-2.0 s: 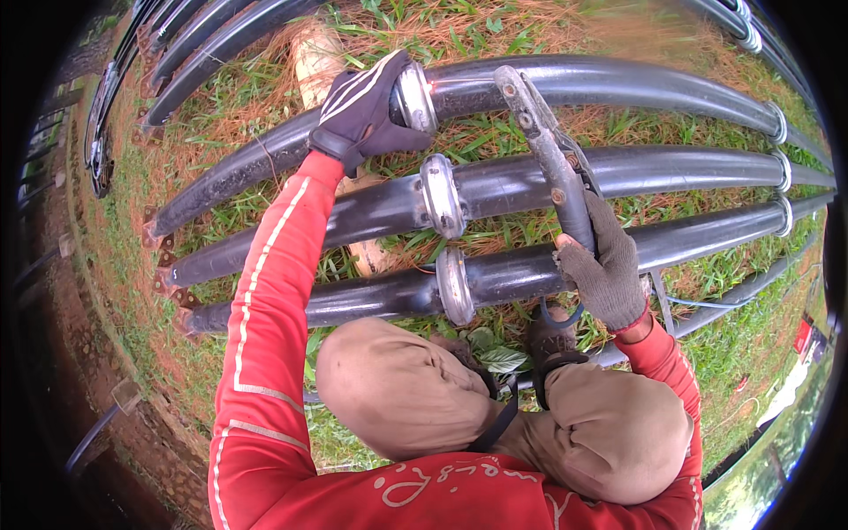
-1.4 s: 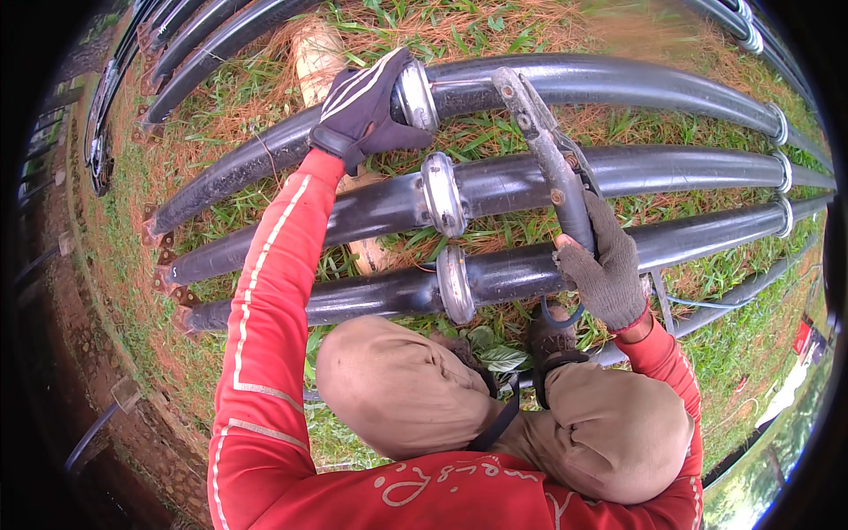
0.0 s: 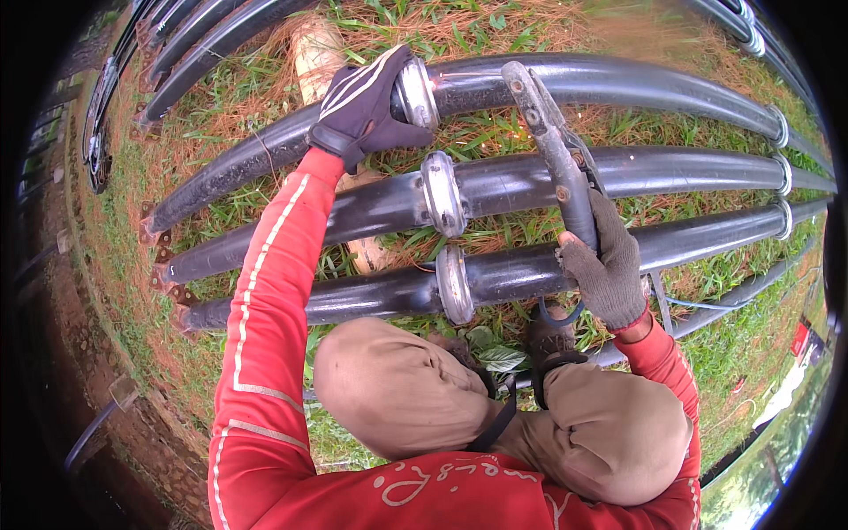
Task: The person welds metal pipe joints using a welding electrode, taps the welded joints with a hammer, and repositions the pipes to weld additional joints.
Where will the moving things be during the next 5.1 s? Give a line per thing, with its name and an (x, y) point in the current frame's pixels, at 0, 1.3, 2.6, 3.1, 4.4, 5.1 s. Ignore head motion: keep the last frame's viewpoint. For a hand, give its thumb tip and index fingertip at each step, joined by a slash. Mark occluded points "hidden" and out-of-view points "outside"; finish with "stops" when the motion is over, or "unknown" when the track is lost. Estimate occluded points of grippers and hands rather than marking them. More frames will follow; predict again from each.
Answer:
welding electrode holder with rod: (558, 156) (555, 158) (630, 163) (629, 160) stops
black metal pipe with silver collars: (484, 82) (562, 81) (480, 84) stops
right hand: (564, 238)/(580, 197) (566, 237)/(575, 191) (596, 226)/(607, 205) stops

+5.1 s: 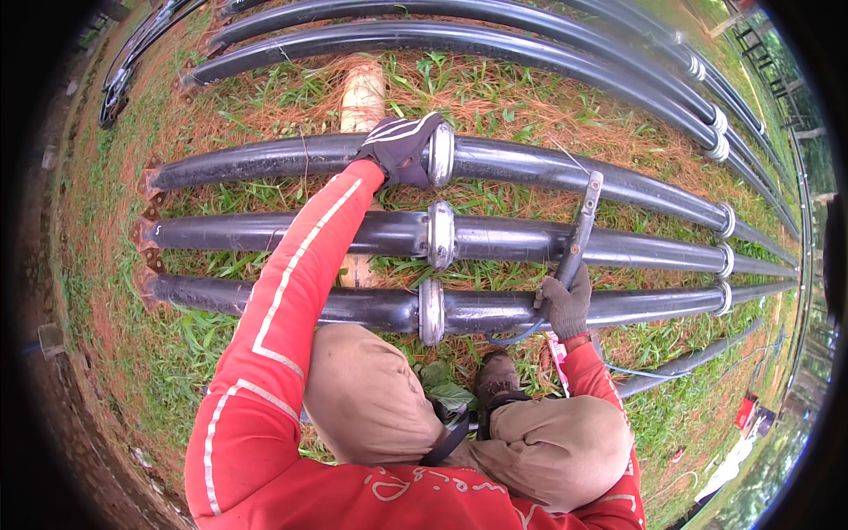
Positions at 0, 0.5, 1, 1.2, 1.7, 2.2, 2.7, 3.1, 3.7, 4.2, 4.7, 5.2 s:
welding electrode holder with rod: (582, 232) (580, 232) (580, 231) (579, 231) (580, 231) (582, 234) (576, 244) (575, 248) (573, 246) stops
black metal pipe with silver collars: (489, 159) (490, 159) (494, 160) (493, 159) (491, 158) (494, 158) (511, 154) (505, 150) (509, 153) (505, 153) stops
left hand: (429, 179)/(437, 121) (431, 180)/(437, 125) (416, 181)/(430, 113) (411, 179)/(423, 131) (412, 179)/(425, 137) (425, 188)/(436, 111) (422, 194)/(432, 116) (419, 200)/(435, 118) (421, 198)/(437, 114) (417, 194)/(432, 113) (422, 178)/(432, 112) (421, 175)/(434, 113)
right hand: (549, 279)/(560, 269) (548, 278)/(558, 267) (548, 280)/(558, 266) (546, 281)/(556, 266) (546, 279)/(556, 267) (549, 281)/(559, 266) (544, 290)/(554, 274) stops

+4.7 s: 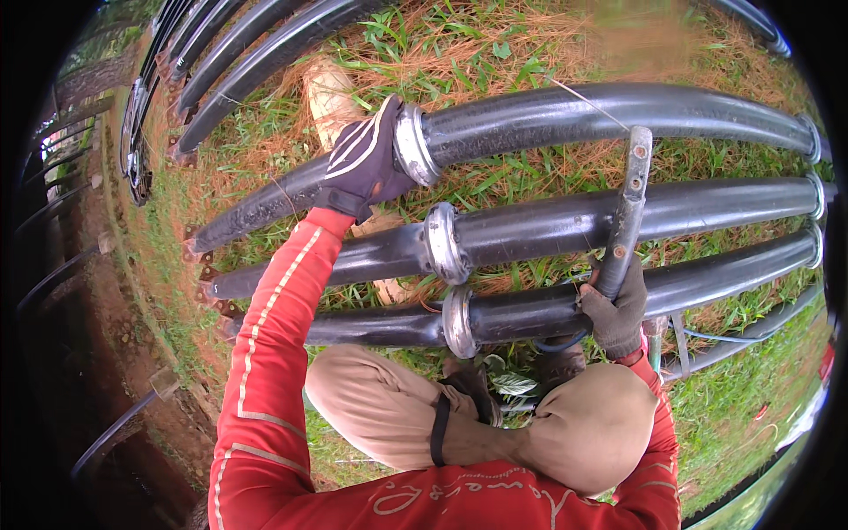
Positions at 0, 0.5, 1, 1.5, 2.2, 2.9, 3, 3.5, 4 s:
welding electrode holder with rod: (628, 212) (630, 210) (629, 202) (629, 197) (639, 197) (646, 193) (645, 193) (641, 190) (636, 190)
black metal pipe with silver collars: (482, 127) (483, 130) (469, 147) (465, 160) (496, 122) (516, 103) (514, 105) (495, 113) (495, 113)
left hand: (418, 173)/(394, 96) (416, 171)/(396, 97) (419, 165)/(391, 93) (338, 246)/(288, 197) (346, 207)/(315, 161) (311, 167)/(302, 153) (309, 171)/(306, 151) (315, 242)/(294, 223) (303, 230)/(302, 227)
right hand: (586, 288)/(603, 259) (588, 285)/(604, 257) (591, 276)/(606, 254) (594, 267)/(603, 243) (603, 259)/(614, 223) (612, 260)/(624, 229) (614, 257)/(625, 230) (609, 257)/(620, 229) (605, 259)/(616, 229)

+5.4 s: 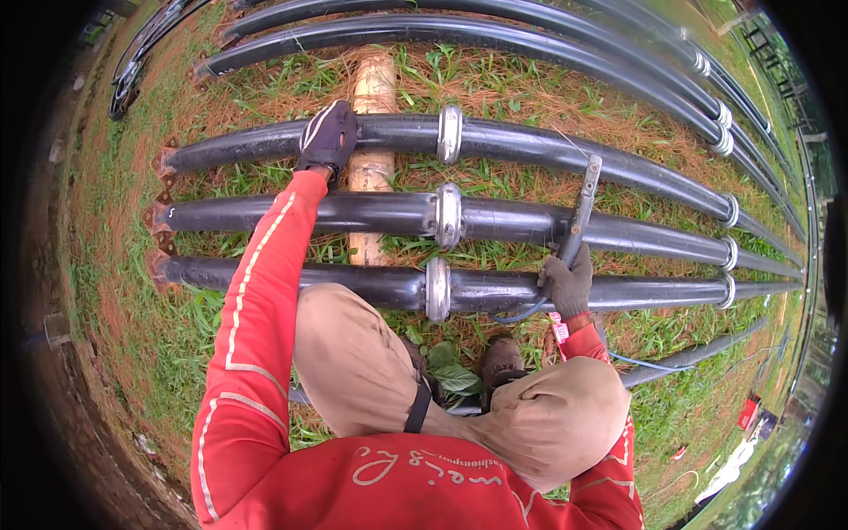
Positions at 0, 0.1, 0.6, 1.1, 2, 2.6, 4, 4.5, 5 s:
welding electrode holder with rod: (582, 212) (581, 212) (580, 210) (580, 212) (584, 211) (588, 175) (473, 201) (474, 200) (480, 205)
left hand: (355, 114)/(345, 119) (350, 126)/(341, 132) (411, 154)/(401, 121) (429, 151)/(414, 125) (322, 100)/(312, 94) (386, 185)/(388, 198) (395, 181)/(400, 188) (391, 185)/(394, 184) (394, 182)/(396, 181)
right hand: (552, 258)/(559, 247) (550, 258)/(559, 247) (552, 257)/(559, 245) (550, 258)/(559, 246) (554, 256)/(560, 243) (605, 237)/(618, 196) (516, 242)/(505, 200) (520, 236)/(506, 197) (523, 239)/(510, 201)

